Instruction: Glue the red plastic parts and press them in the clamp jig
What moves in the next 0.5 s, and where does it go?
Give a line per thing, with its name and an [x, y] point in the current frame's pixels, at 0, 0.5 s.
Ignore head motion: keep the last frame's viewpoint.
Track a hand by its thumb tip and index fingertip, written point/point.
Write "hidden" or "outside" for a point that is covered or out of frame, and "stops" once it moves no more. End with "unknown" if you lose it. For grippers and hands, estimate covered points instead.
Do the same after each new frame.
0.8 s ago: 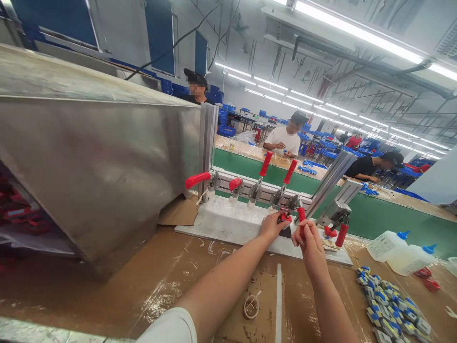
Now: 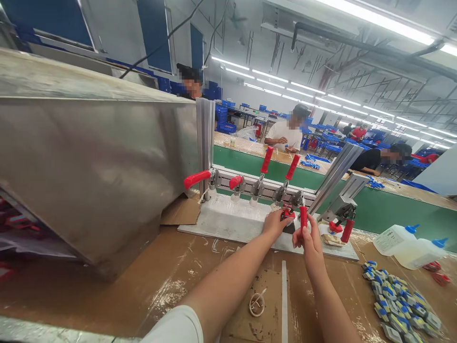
right hand: [305, 226]/[304, 214] [293, 219]/[291, 228]

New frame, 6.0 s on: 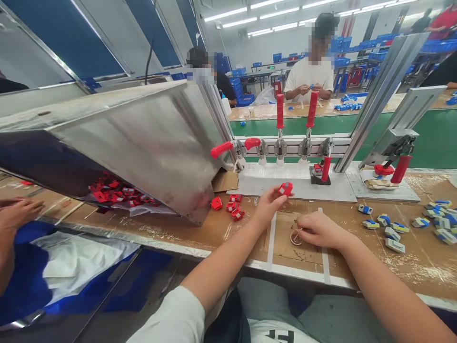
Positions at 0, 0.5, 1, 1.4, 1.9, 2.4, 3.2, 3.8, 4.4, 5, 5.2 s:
thin glue stick: [297, 232] [301, 234] [315, 202] [314, 201] [315, 202] [301, 235] [313, 200] [312, 202] [314, 201] [311, 214] [298, 234]
red plastic toy car body: [286, 190] [302, 199] [305, 205] [305, 204] [304, 203] [304, 202] [305, 203] [306, 202] [304, 203] [303, 200] [303, 196]
left hand: [287, 196]/[288, 188] [308, 205]/[306, 199] [311, 213]/[310, 204] [311, 213]/[309, 204] [311, 210]/[309, 202] [310, 211]/[309, 200] [309, 212]/[310, 202] [309, 212]/[310, 202] [308, 211]/[309, 202] [308, 208]/[307, 199] [307, 203]/[306, 195]
right hand: [296, 231]/[308, 237] [300, 230]/[317, 233] [320, 193]/[328, 206] [318, 194]/[326, 206] [321, 196]/[330, 208] [301, 230]/[318, 233] [315, 192]/[323, 207] [314, 195]/[323, 208] [319, 196]/[327, 207] [314, 204]/[325, 217] [298, 232]/[313, 240]

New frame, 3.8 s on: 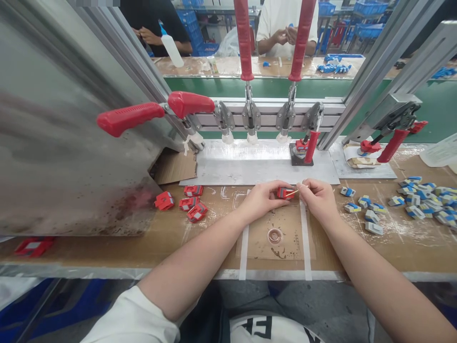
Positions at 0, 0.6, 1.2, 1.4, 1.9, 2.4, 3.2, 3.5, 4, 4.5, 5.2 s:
large red-handled toggle clamp: [393, 146] [393, 146] [393, 146] [393, 146] [393, 146] [393, 146] [393, 146] [393, 146] [393, 146] [403, 142] [432, 139]
thin glue stick: [293, 191] [297, 190] [295, 211] [278, 236] stops
red plastic toy car body: [286, 192] [284, 193] [284, 189] [283, 185] [283, 184] [280, 184] [280, 202] [294, 197] [368, 185] [355, 149] [364, 141]
blue, yellow and grey plastic insert: [347, 191] [347, 191] [347, 191] [347, 191] [348, 191] [294, 181] [281, 196] [298, 190] hidden hidden hidden
left hand: [290, 204]/[291, 191] [289, 203]/[290, 190] [289, 199]/[288, 188] [288, 194]/[286, 182] [289, 195]/[289, 178] [288, 198]/[284, 181] [281, 189]/[287, 199] [293, 186]/[294, 193] [383, 200]/[385, 183] [356, 157]/[354, 149] [372, 150]/[365, 143]
right hand: [298, 185]/[308, 199] [303, 186]/[313, 199] [300, 201]/[312, 215] [278, 237]/[296, 241] [347, 194]/[343, 189] [299, 184]/[292, 173] [308, 206]/[286, 199] [292, 207]/[299, 179] [392, 190]/[371, 175] [416, 143]/[409, 136] [441, 135]/[425, 127]

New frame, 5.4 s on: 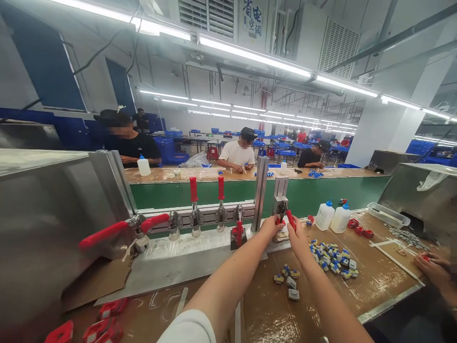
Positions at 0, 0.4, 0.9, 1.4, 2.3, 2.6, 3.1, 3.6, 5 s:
thin glue stick: [210, 335] [210, 335] [210, 335] [209, 332] [220, 279] [222, 277] [218, 294] [212, 323] [204, 335]
red plastic toy car body: hidden hidden hidden [197, 293] [215, 288] [215, 289] [215, 286] [216, 287] [213, 281]
left hand: [283, 226]/[281, 222] [271, 249]/[273, 239] outside/[115, 335] [202, 301]/[202, 287] [223, 294]/[224, 285] [223, 294]/[224, 286] [223, 293]/[224, 282] [224, 295]/[225, 277] [222, 287]/[221, 277]

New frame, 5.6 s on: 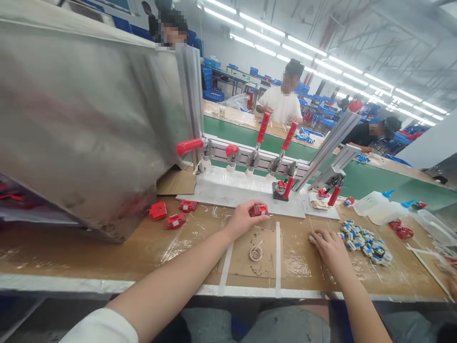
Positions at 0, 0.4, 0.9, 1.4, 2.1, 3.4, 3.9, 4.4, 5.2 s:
small red-handled toggle clamp: [288, 188] [288, 188] [288, 188] [288, 188] [289, 187] [301, 183] [302, 187] [297, 184] [287, 186]
red plastic toy car body: [260, 210] [254, 212] [250, 217] [270, 209] [273, 191] [281, 188] [282, 185] [282, 185] [278, 185]
blue, yellow and grey plastic insert: hidden [295, 223] [255, 212] hidden hidden hidden hidden hidden hidden
left hand: [269, 217]/[265, 208] [256, 199]/[255, 215] [254, 199]/[249, 217] [266, 218]/[267, 202] [274, 200]/[275, 190] [285, 195]/[282, 188] [284, 189]/[282, 181] [284, 188]/[282, 180] [278, 191]/[278, 179]
right hand: [314, 240]/[311, 234] [295, 227]/[291, 220] [266, 223]/[255, 213] [268, 208]/[270, 204] [295, 187]/[295, 194] [309, 182]/[301, 179] [309, 183]/[300, 180] [300, 191]/[294, 189] [287, 201]/[285, 197]

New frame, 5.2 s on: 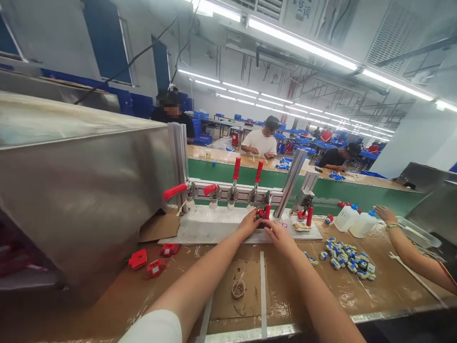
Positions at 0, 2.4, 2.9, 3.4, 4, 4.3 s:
thin glue stick: [239, 282] [239, 282] [239, 282] [239, 282] [243, 283] [248, 262]
red plastic toy car body: [156, 268] hidden hidden [166, 259] [235, 252] [238, 256]
right hand: [266, 227]/[265, 224] [285, 224]/[287, 220] [319, 214]/[321, 214] [283, 229]/[280, 232] [241, 282]/[251, 289] [249, 254]/[260, 262]

